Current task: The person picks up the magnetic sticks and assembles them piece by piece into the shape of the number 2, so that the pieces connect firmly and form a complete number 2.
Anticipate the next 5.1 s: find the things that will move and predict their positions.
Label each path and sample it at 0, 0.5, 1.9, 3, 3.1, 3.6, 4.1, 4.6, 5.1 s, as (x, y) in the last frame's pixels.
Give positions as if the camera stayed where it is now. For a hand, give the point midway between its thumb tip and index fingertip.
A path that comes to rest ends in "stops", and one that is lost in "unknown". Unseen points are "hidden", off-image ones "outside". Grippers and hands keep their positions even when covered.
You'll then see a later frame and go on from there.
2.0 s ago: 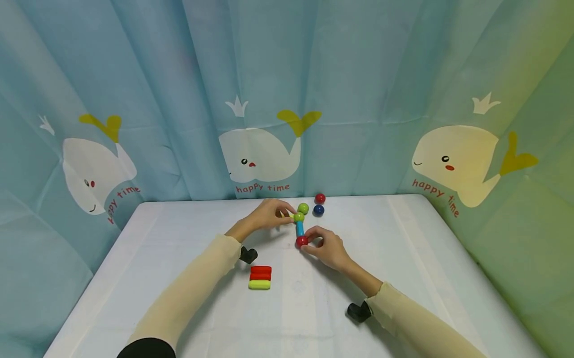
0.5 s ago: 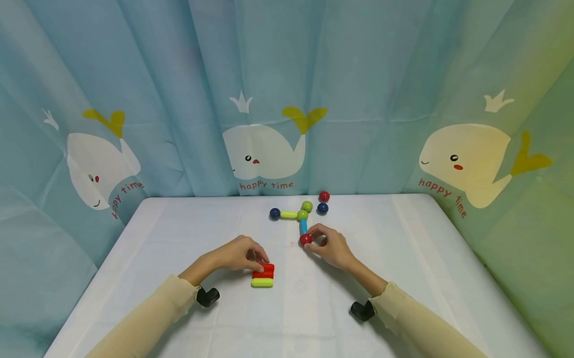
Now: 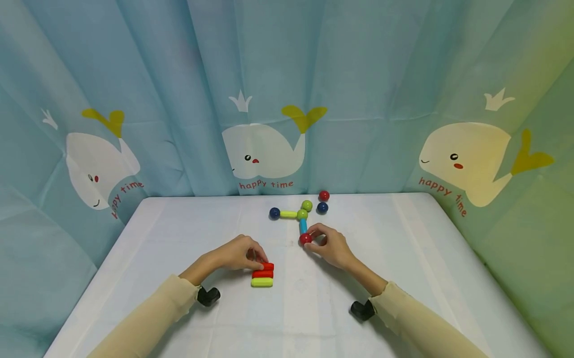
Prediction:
red magnetic stick: (265, 266) (266, 265) (279, 236) (292, 239) stops
left hand: (276, 268) (276, 267) (291, 237) (303, 240) (303, 241) (304, 235) (309, 214) (313, 200) (319, 201)

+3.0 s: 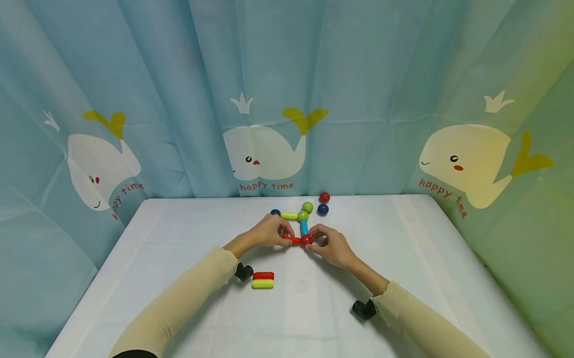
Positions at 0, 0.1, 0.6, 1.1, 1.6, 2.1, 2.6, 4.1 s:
green magnetic ball: (307, 207) (307, 207) (307, 207) (307, 207) (307, 207) (307, 207) (308, 206) (296, 199)
left hand: (304, 242) (304, 242) (305, 237) (310, 215) (314, 202) (319, 202) (319, 206) (309, 200)

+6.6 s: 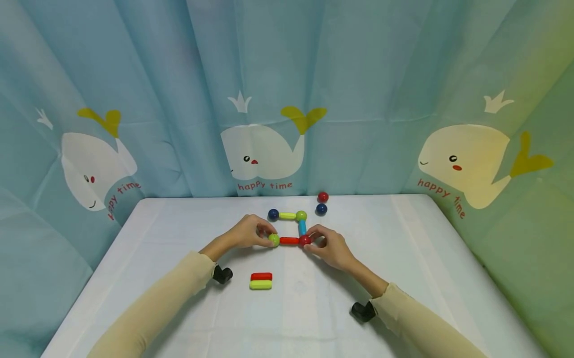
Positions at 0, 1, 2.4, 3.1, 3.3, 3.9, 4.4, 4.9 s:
red magnetic stick: (261, 276) (261, 276) (261, 276) (261, 276) (264, 277) (267, 279) (277, 266) (283, 257)
right hand: (317, 242) (317, 243) (279, 269) (270, 276) (273, 277) (276, 280) (287, 268) (293, 257)

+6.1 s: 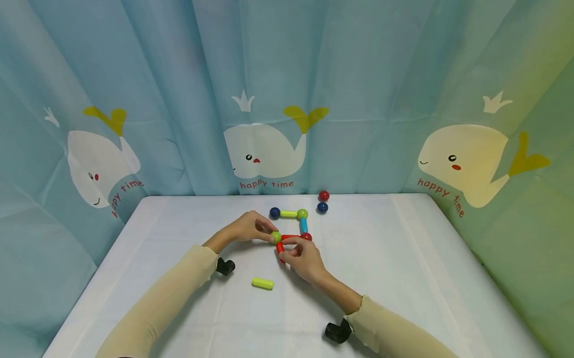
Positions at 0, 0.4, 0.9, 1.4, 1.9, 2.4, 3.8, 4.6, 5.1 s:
right hand: (292, 249) (291, 249) (290, 248) (288, 248) (287, 249) (287, 249) (306, 239) (333, 211) (335, 204)

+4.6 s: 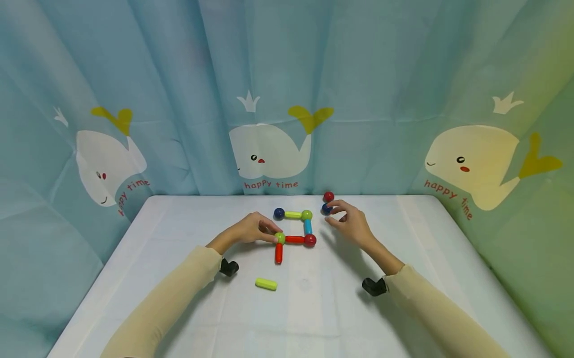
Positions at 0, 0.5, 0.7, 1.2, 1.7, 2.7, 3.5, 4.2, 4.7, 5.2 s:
dark blue magnetic ball: (326, 209) (326, 209) (327, 208) (327, 208) (327, 208) (333, 214) (330, 234) (299, 253) (285, 264) (281, 266)
right hand: (338, 213) (339, 205) (338, 207) (339, 207) (339, 207) (345, 214) (343, 235) (311, 254) (297, 266) (292, 267)

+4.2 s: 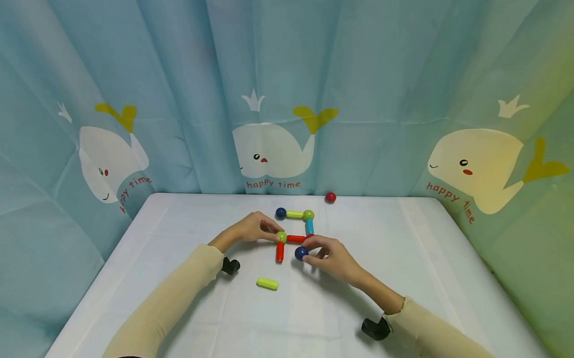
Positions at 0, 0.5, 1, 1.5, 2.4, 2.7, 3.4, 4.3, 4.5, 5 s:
dark blue magnetic ball: (301, 254) (287, 264) (282, 266) (277, 266) stops
yellow-green magnetic stick: (267, 283) (267, 283) (267, 283) (267, 283) (267, 283) (267, 283) (267, 283) (286, 289) (294, 288) (307, 270)
right hand: (313, 254) (298, 266) (293, 267) (288, 266) (289, 267) (290, 270) (283, 286) (304, 290) (312, 289) (325, 274)

